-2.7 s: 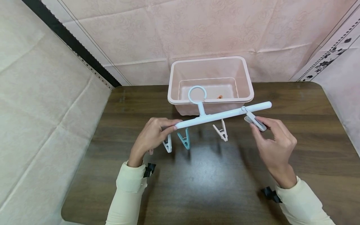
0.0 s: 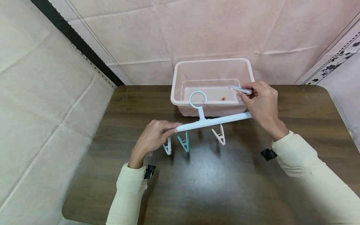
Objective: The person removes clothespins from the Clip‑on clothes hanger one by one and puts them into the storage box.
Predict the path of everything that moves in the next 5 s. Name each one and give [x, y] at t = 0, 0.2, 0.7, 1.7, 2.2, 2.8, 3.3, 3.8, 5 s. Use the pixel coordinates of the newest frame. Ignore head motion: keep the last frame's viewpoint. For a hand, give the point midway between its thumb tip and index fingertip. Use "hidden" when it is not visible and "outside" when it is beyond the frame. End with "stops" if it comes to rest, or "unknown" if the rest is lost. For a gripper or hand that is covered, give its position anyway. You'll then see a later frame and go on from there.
light blue clip hanger: [204, 122] [203, 122] [203, 122] [205, 122] [208, 121] stops
pale blue-white clothespin: [242, 91] [241, 91] [204, 95] stops
pale pink clothespin: [220, 136] [220, 136] [220, 136] [223, 135] [226, 135] [226, 134] [226, 131] [227, 131] [237, 131]
right hand: [240, 90] [240, 90] [241, 89] [244, 100] [239, 113] [230, 125] [227, 127] [226, 128] [233, 128]

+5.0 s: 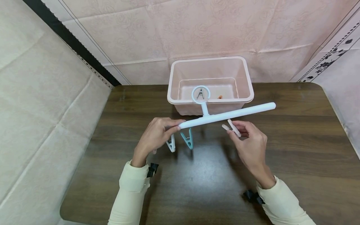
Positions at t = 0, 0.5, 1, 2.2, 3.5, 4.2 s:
pale pink clothespin: [233, 129] [235, 129] [236, 127] [238, 129] [237, 110] [236, 93]
right hand: [229, 126] [231, 127] [232, 125] [236, 128] [235, 108] [234, 91]

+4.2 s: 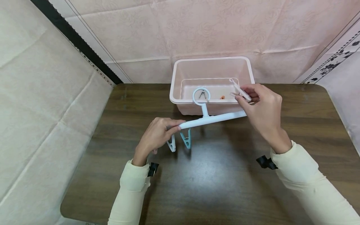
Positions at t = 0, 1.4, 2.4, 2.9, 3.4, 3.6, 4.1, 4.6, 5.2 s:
light blue clip hanger: [206, 119] [205, 121] [206, 121] [207, 122] [209, 124] [210, 126] [212, 130] [214, 130] [217, 129]
pale pink clothespin: [241, 93] [211, 95] stops
left hand: [182, 126] [180, 127] [181, 127] [182, 127] [182, 128] [183, 129] [186, 132] [187, 132] [188, 130]
right hand: [238, 91] [236, 85] [237, 91] [236, 108] [237, 116] [236, 121] [235, 130] [237, 132] [241, 132]

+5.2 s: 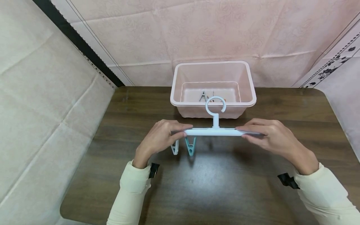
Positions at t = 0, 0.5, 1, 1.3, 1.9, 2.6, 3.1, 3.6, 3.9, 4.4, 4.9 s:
light blue clip hanger: [216, 131] [216, 131] [217, 131] [219, 130] [220, 130] [221, 130] stops
pink clothespin: hidden hidden hidden [160, 147] [160, 143] [160, 139] [160, 138] [161, 136] stops
left hand: [188, 131] [187, 127] [180, 125] [177, 125] [168, 126] [162, 126] [161, 127] [161, 128] [161, 129] [161, 131] [161, 134]
right hand: [240, 133] [240, 134] [241, 134] [243, 134] [244, 134] [246, 134] stops

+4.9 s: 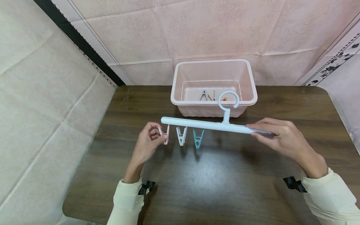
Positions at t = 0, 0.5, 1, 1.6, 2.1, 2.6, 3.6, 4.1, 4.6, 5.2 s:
pink clothespin: [165, 135] [161, 133] [162, 134] [164, 135] [166, 134] [167, 130] [164, 136] [163, 135] [166, 127] [172, 112]
left hand: [163, 133] [160, 129] [159, 128] [162, 134] [164, 134] [167, 135] [162, 138] [161, 138] [164, 127] [167, 116]

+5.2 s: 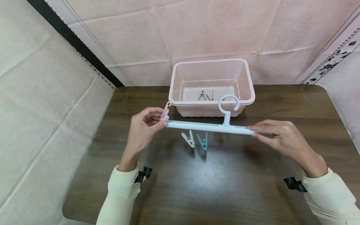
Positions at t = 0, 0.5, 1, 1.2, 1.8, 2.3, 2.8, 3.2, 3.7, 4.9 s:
light blue clip hanger: [226, 129] [226, 129] [227, 130] [228, 131] [231, 131] [230, 134] [231, 134] [231, 133] [232, 132] [231, 129]
pink clothespin: [165, 114] [168, 103] [171, 91] [174, 88] [186, 85] [189, 86] [194, 97] stops
left hand: [164, 117] [167, 106] [170, 93] [173, 89] [185, 88] [187, 89] [187, 90] [186, 91] [185, 93] [181, 114]
right hand: [251, 133] [252, 133] [252, 135] [253, 135] [256, 135] [255, 139] [255, 139] [256, 138] [258, 138] [256, 135]

